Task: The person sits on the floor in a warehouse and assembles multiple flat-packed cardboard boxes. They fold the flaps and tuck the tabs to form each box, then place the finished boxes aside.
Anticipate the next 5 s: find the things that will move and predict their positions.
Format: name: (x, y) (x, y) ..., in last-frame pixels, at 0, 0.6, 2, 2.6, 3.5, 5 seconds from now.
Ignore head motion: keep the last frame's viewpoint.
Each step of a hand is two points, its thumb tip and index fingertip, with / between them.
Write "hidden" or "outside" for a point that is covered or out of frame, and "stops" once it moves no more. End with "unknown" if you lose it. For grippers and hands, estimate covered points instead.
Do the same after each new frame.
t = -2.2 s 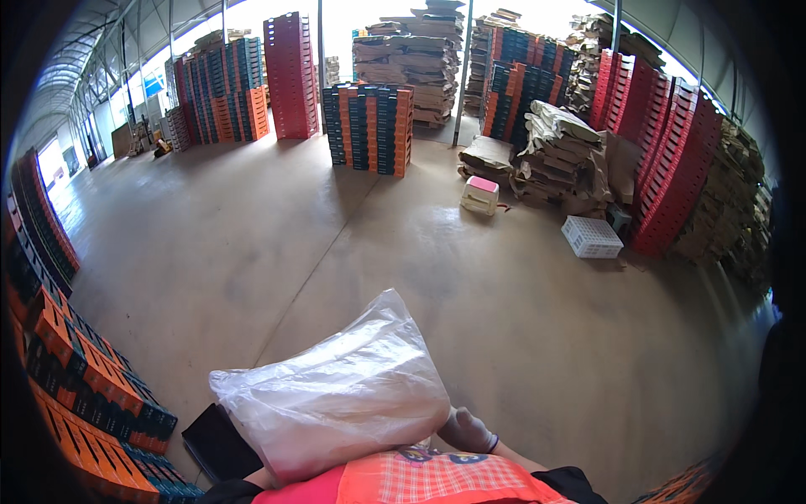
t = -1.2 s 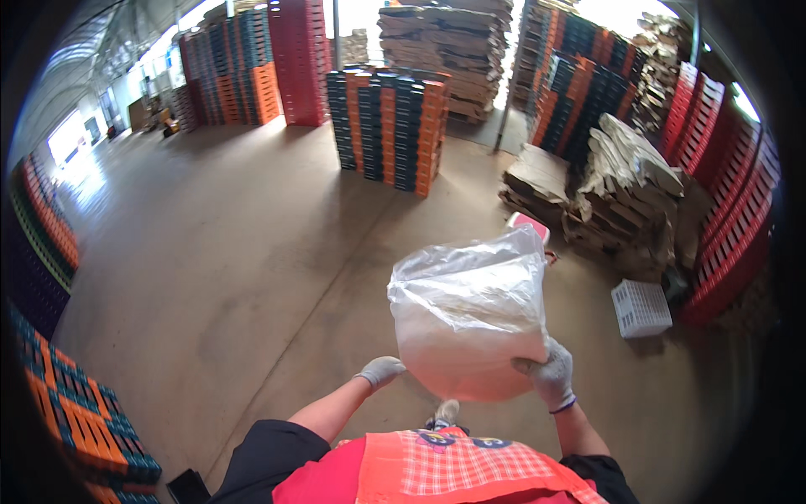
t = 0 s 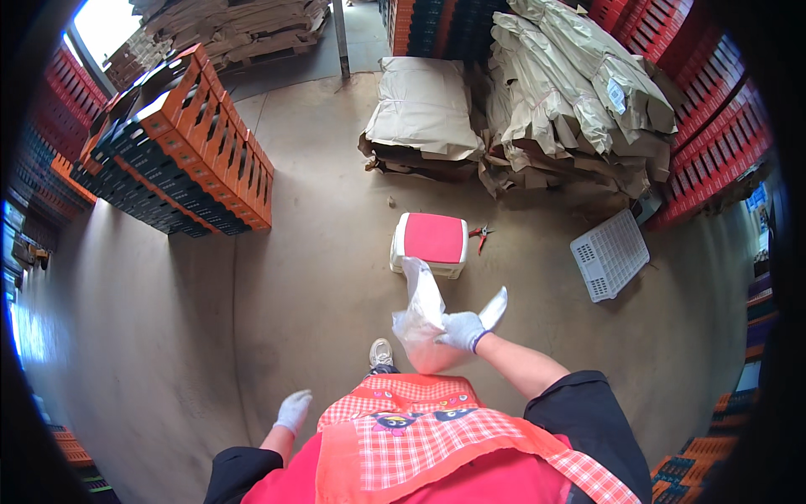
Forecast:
clear plastic bag of white sheets: (431, 321) (425, 222) hidden hidden hidden hidden
pink and cream plastic stool: (431, 242) hidden (424, 223) hidden hidden hidden
left hand: (308, 398)/(309, 393) (426, 305)/(421, 306) (406, 234)/(415, 231) (382, 227)/(387, 231) (377, 117)/(375, 107) (395, 137)/(393, 123)
right hand: (434, 342)/(444, 326) (461, 266)/(458, 263) (432, 238)/(430, 242) (386, 228)/(387, 234) (419, 117)/(419, 116) (500, 177)/(498, 180)

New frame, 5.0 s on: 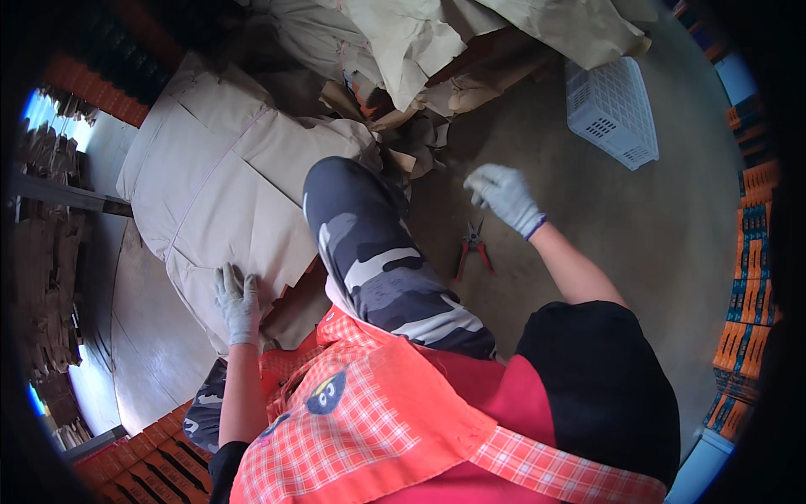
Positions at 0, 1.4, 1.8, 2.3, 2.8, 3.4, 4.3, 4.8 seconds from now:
red-handled shears: (474, 247) (239, 221) (232, 242) (214, 209) (162, 164) (176, 189) (256, 182) (360, 71)
brown wrapping paper: (233, 189) (233, 189) (233, 189) (233, 189) (233, 189) (233, 189) (143, 295) (147, 297)
pink packing strap: (217, 173) (217, 173) (217, 173) (217, 173) (217, 173) (191, 229) hidden hidden
left hand: (249, 281)/(224, 263) (299, 278)/(309, 252) (277, 297)/(296, 298) (256, 286)/(223, 282) (268, 300)/(233, 296) (265, 293)/(231, 287) (176, 391)/(187, 387) (159, 335)/(138, 344)
right hand: (478, 186)/(475, 190) (296, 292)/(270, 271) (248, 266)/(248, 274) (216, 205)/(228, 222) (160, 150)/(171, 167) (178, 191)/(192, 198) (267, 194)/(265, 206) (324, 173)/(311, 96)

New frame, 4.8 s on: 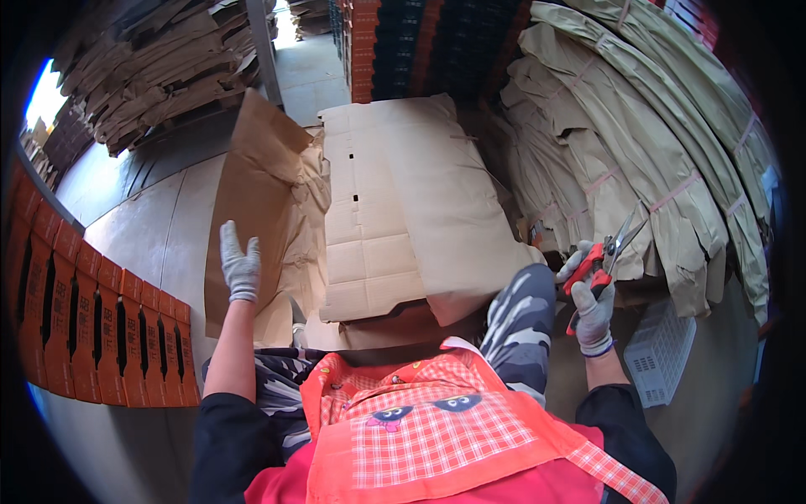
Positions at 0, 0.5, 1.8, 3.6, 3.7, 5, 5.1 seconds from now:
red-handled shears: (606, 257) (522, 372) hidden hidden hidden hidden hidden
brown wrapping paper: (267, 208) (435, 210) (448, 196) (505, 161) (505, 155) (490, 159) (487, 153)
left hand: (252, 243)/(225, 225) (329, 268)/(302, 256) (340, 277)/(318, 266) (325, 303)/(305, 286) (326, 302)/(306, 285) (325, 305)/(300, 297) (328, 304)/(303, 293)
right hand: (568, 289)/(582, 248) (516, 372)/(535, 375) (431, 291)/(427, 288) (511, 251)/(509, 251) (513, 238)/(511, 238) (483, 205)/(486, 203) (484, 206)/(485, 200)

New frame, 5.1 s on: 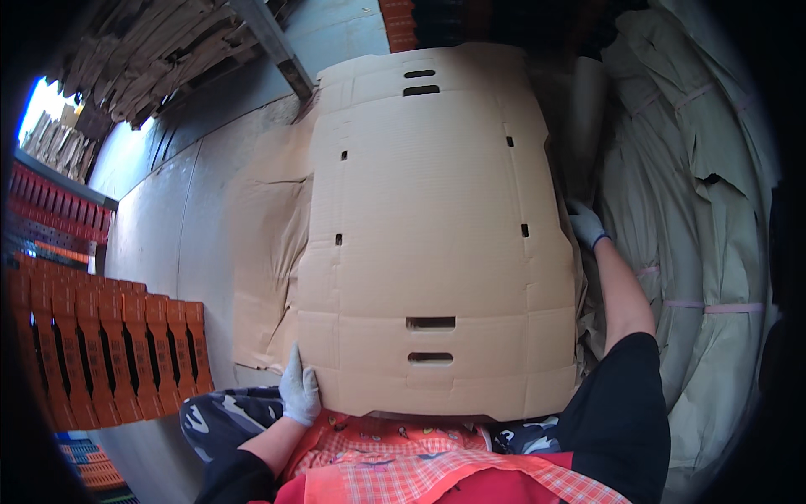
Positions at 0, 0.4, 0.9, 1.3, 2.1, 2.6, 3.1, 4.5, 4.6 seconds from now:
brown wrapping paper: (579, 151) (245, 283) stops
orange and teal cardboard box: (428, 214) (441, 206) (441, 233) (436, 211) (426, 259) (414, 268) (390, 405) (291, 369) (288, 361)
left hand: (313, 369)/(291, 341) (333, 341)/(312, 317) (328, 348)/(334, 353) (343, 274)/(311, 257) (406, 298)/(363, 268) (335, 345)/(335, 327) outside/(371, 469) (430, 497)/(350, 384) outside/(386, 396)
right hand: (561, 214)/(564, 202) (585, 256)/(575, 254) (565, 313)/(566, 307) (530, 265)/(573, 243) (454, 318)/(492, 271) (529, 349)/(515, 338) outside/(475, 484) (309, 435)/(367, 346) (422, 479)/(507, 433)

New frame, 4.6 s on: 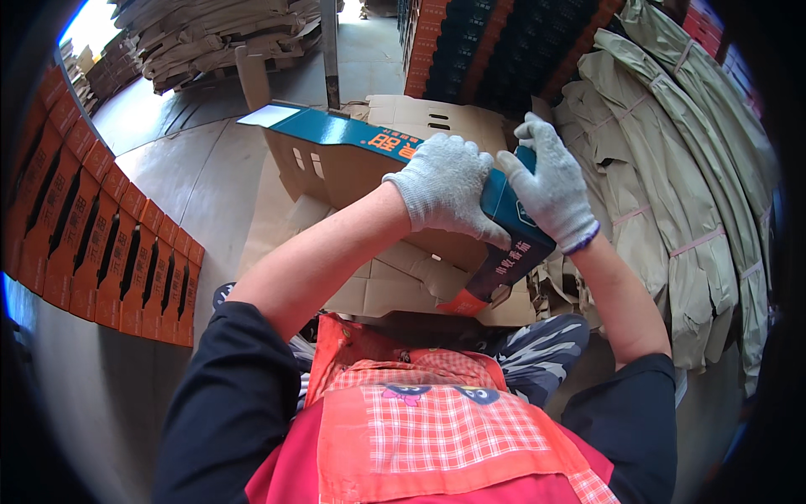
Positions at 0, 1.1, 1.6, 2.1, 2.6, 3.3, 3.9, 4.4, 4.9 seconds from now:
orange and teal cardboard box: (390, 195) (387, 218) (382, 230) (409, 175) (503, 181) (476, 180) (477, 169) (387, 154) (441, 213)
left hand: (498, 248)/(468, 174) (508, 264)/(475, 199) (484, 193)/(446, 117) (358, 370)/(306, 244) (525, 314)/(538, 225) (520, 327)/(494, 219) (498, 299)/(452, 217) (415, 304)/(426, 274) (377, 239)/(376, 226)
right hand: (501, 157)/(517, 134) (499, 170)/(509, 171) (447, 167)/(450, 152) (525, 183)/(503, 179) (611, 184)/(590, 161) (477, 244)/(464, 232) (499, 98)/(499, 97) (478, 180)/(474, 183) (477, 268)/(481, 245)

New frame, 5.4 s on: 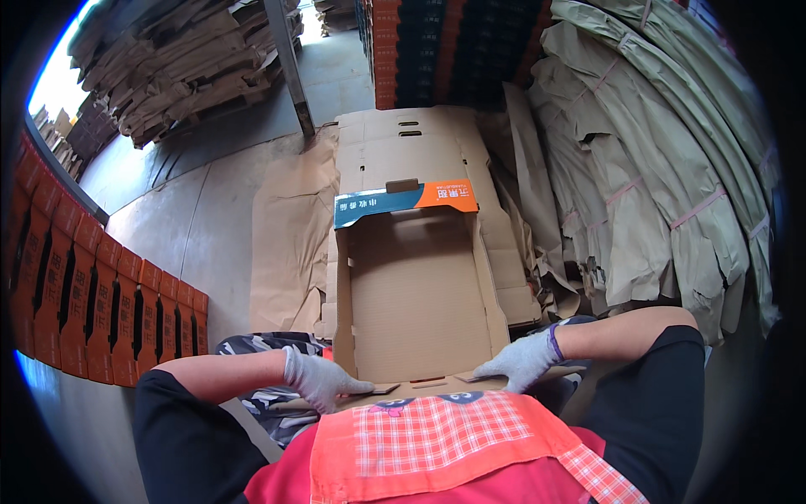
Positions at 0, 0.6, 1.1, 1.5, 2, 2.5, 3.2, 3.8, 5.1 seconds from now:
orange and teal cardboard box: (416, 290) (429, 227) (360, 262) (349, 253) (349, 258) (368, 215) (474, 186) (451, 184) (211, 272)
left hand: (345, 420)/(379, 392) (346, 270)/(338, 249) (440, 343)/(432, 318) (461, 260)/(404, 204) (469, 282)/(413, 229) (329, 334)/(325, 302) (535, 289)/(528, 203) (533, 319)/(502, 237) (236, 255)/(218, 233)
right hand: (498, 399)/(477, 378) (499, 235)/(487, 219) (384, 185)/(387, 139) (465, 160)/(468, 147) (437, 184)/(452, 187) (431, 166)/(417, 131) (548, 195)/(533, 175) (451, 252)/(445, 239) (467, 270)/(469, 265)

